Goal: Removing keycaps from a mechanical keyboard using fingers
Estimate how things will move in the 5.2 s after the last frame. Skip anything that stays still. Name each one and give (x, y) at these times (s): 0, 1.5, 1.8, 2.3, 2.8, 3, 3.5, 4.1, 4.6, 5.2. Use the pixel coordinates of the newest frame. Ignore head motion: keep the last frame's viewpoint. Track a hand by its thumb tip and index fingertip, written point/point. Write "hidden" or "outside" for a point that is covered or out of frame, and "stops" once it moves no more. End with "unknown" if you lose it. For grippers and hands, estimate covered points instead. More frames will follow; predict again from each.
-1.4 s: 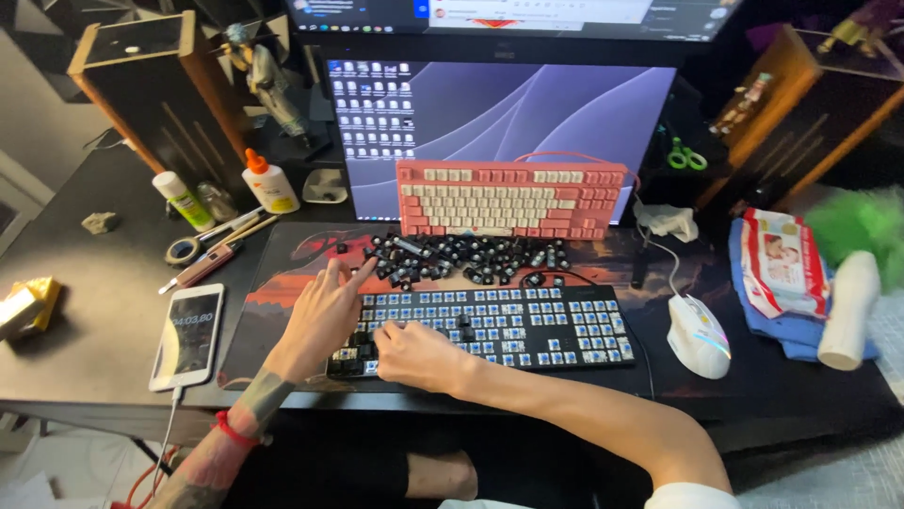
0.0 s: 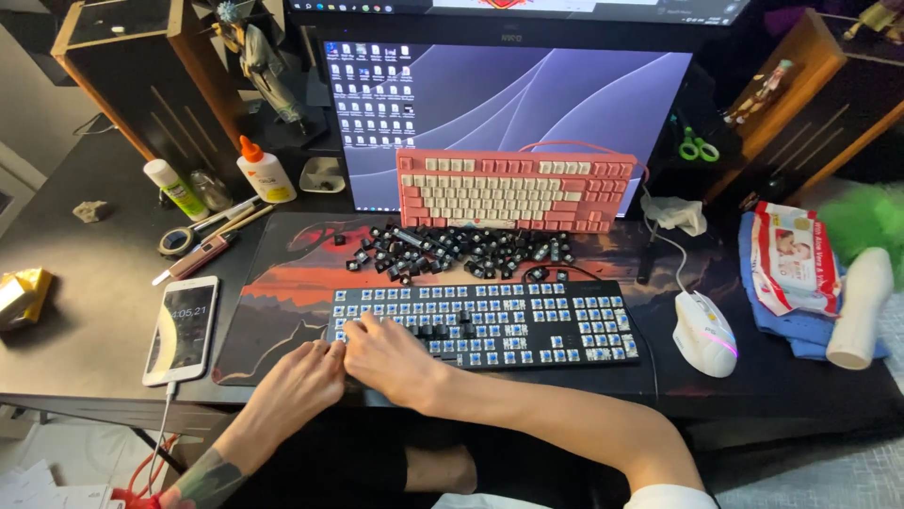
left hand: (319, 365)/(331, 376) (349, 376)/(330, 331) (350, 375)/(350, 352) (345, 373)/(347, 354) (313, 359)/(355, 342) (312, 352)/(338, 337) (348, 272)/(345, 239) (225, 343)/(122, 339) (212, 364)/(127, 333) (177, 363)/(153, 345)
right hand: (374, 352)/(366, 355) (362, 337)/(349, 338) (387, 279)/(362, 250) (387, 361)/(383, 346) (384, 360)/(385, 346) (381, 359)/(379, 344) (385, 355)/(382, 338) (385, 352)/(378, 339) (389, 350)/(385, 336) (386, 266)/(371, 249)

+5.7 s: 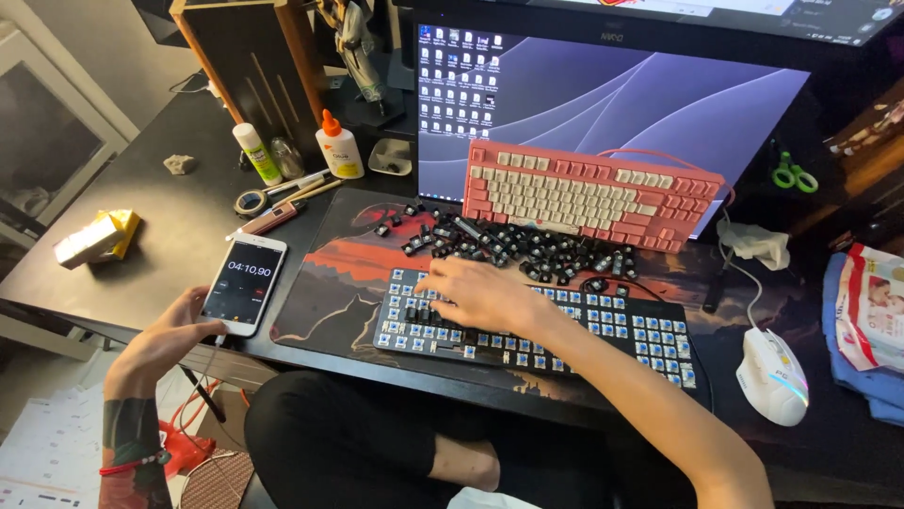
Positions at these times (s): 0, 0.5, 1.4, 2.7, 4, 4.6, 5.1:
left hand: (229, 327)/(224, 295) (226, 305)/(222, 298) (276, 265)/(218, 293) (266, 273)/(237, 297) (257, 284)/(234, 296) stops
right hand: (434, 305)/(419, 289) (413, 327)/(407, 304) (407, 323)/(405, 314) (439, 308)/(436, 290) (467, 357)/(453, 308) (491, 342)/(479, 324) (488, 332)/(491, 325)

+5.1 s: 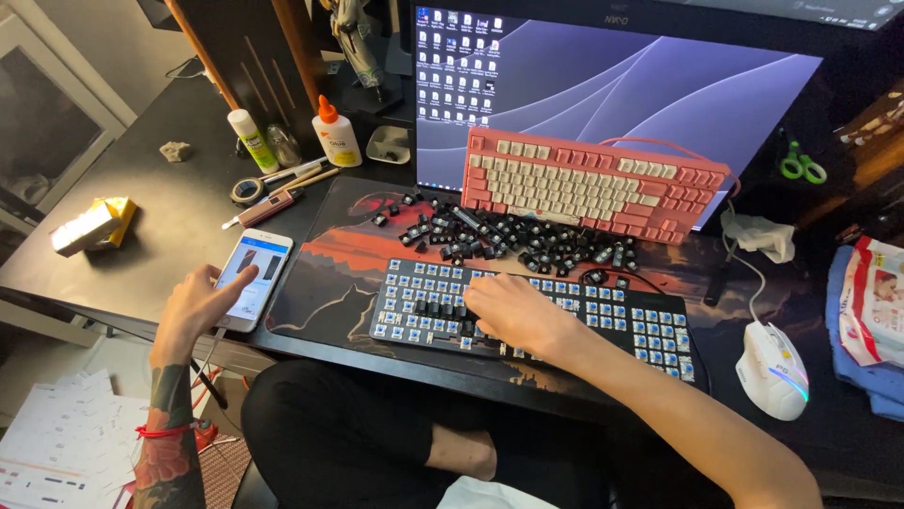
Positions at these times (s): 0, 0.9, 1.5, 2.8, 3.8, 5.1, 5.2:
left hand: (256, 267)/(223, 281) (231, 259)/(227, 273) (237, 283)/(231, 287) (239, 272)/(230, 289) (223, 264)/(229, 276) (231, 274)/(231, 283) (233, 272)/(230, 283)
right hand: (485, 323)/(489, 316) (479, 319)/(478, 309) (434, 313)/(429, 291) (419, 328)/(420, 308) (423, 315)/(423, 305) (430, 316)/(445, 304) (430, 315)/(450, 305)

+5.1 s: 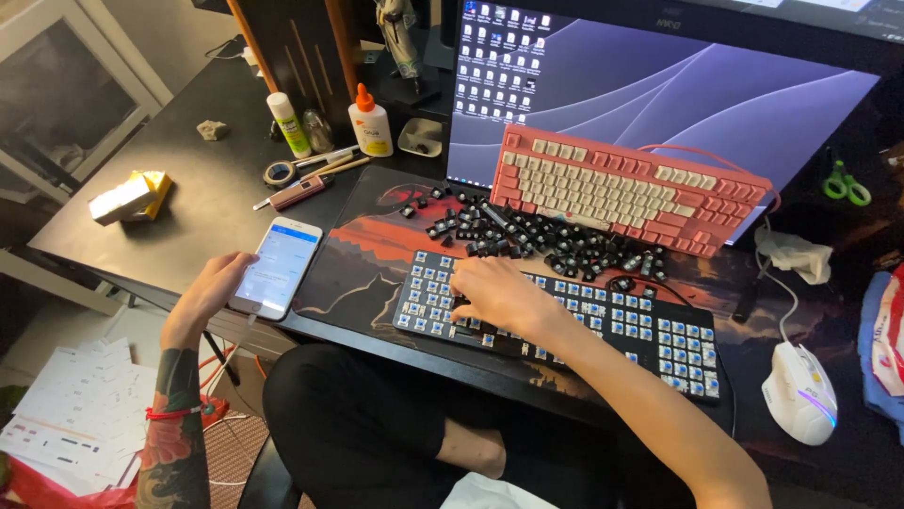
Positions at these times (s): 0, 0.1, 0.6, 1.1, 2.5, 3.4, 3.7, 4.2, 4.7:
white smartphone: (277, 266) (278, 266) (285, 265) (284, 263) (344, 274) (344, 253) (343, 256) stops
white charging cable: (232, 353) (232, 353) (232, 353) (224, 353) (314, 427) (332, 414) stops
left hand: (260, 255)/(258, 263) (263, 253)/(257, 263) (302, 292)/(253, 259) (303, 304)/(259, 242) (349, 337)/(316, 248) (323, 319)/(320, 233) (320, 327)/(315, 239) (321, 333)/(314, 237) (325, 340)/(316, 241)
right hand: (453, 310)/(468, 299) (453, 310)/(474, 301) (454, 313)/(472, 304) (458, 260)/(451, 247) (372, 218)/(320, 220) (339, 298)/(354, 200) (335, 303)/(353, 202) (347, 292)/(349, 213) (363, 250)/(354, 223)

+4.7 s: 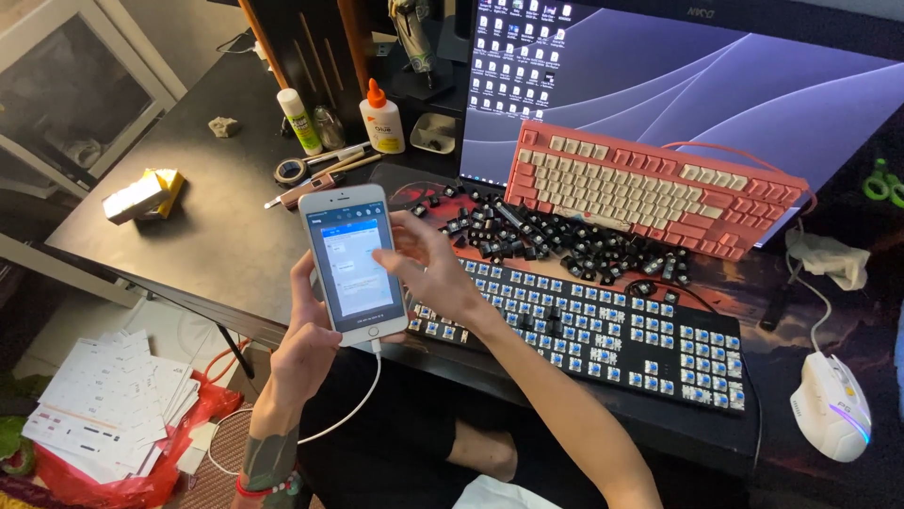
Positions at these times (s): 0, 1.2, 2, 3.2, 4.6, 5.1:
white smartphone: (355, 264) (353, 271) (351, 274) (370, 278) (331, 256) (302, 249)
white charging cable: (343, 420) (339, 423) (338, 424) (351, 422) (334, 415) (325, 408)
left hand: (336, 344)/(327, 242) (332, 351)/(325, 249) (330, 350)/(323, 250) (356, 351)/(345, 253) (343, 317)/(306, 237) (331, 316)/(277, 231)
right hand: (375, 252)/(365, 223) (378, 276)/(362, 230) (385, 279)/(364, 232) (395, 286)/(388, 219) (483, 317)/(500, 311) (500, 251)/(500, 241)

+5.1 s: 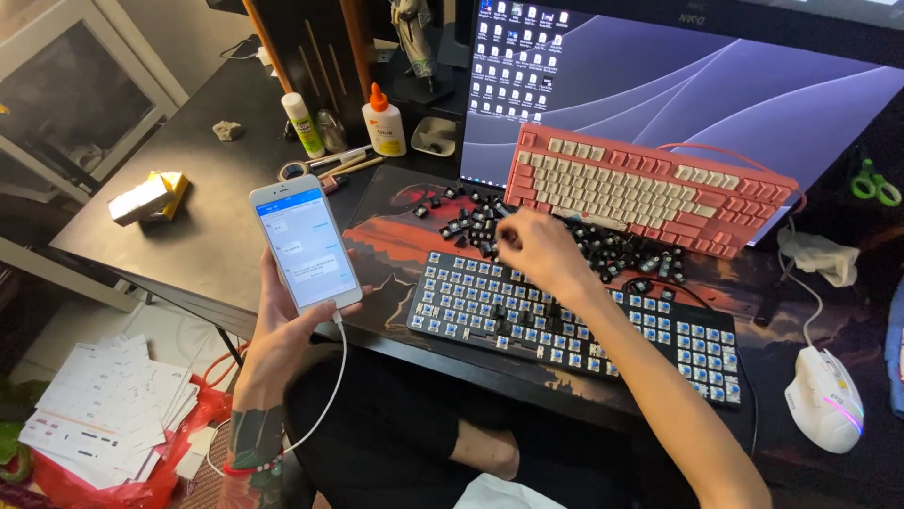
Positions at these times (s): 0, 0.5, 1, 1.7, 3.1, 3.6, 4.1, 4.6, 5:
white smartphone: (307, 247) (310, 266) (308, 277) (327, 279) (347, 275) stops
white charging cable: (329, 403) (325, 414) (317, 424) (326, 423) (337, 425) stops
left hand: (335, 313)/(282, 230) (310, 293)/(278, 247) (316, 276)/(284, 254) (299, 274)/(298, 255) (326, 311)/(315, 254) (334, 321)/(312, 247) (338, 325)/(315, 246) (337, 325)/(313, 246) (339, 307)/(311, 243)
right hand: (499, 251)/(499, 241) (500, 301)/(502, 292) (494, 317)/(500, 308) (496, 320)/(503, 310) (361, 269)/(359, 238) (359, 307)/(359, 229) (353, 327)/(362, 229) (362, 314)/(366, 235) (361, 314)/(357, 245)

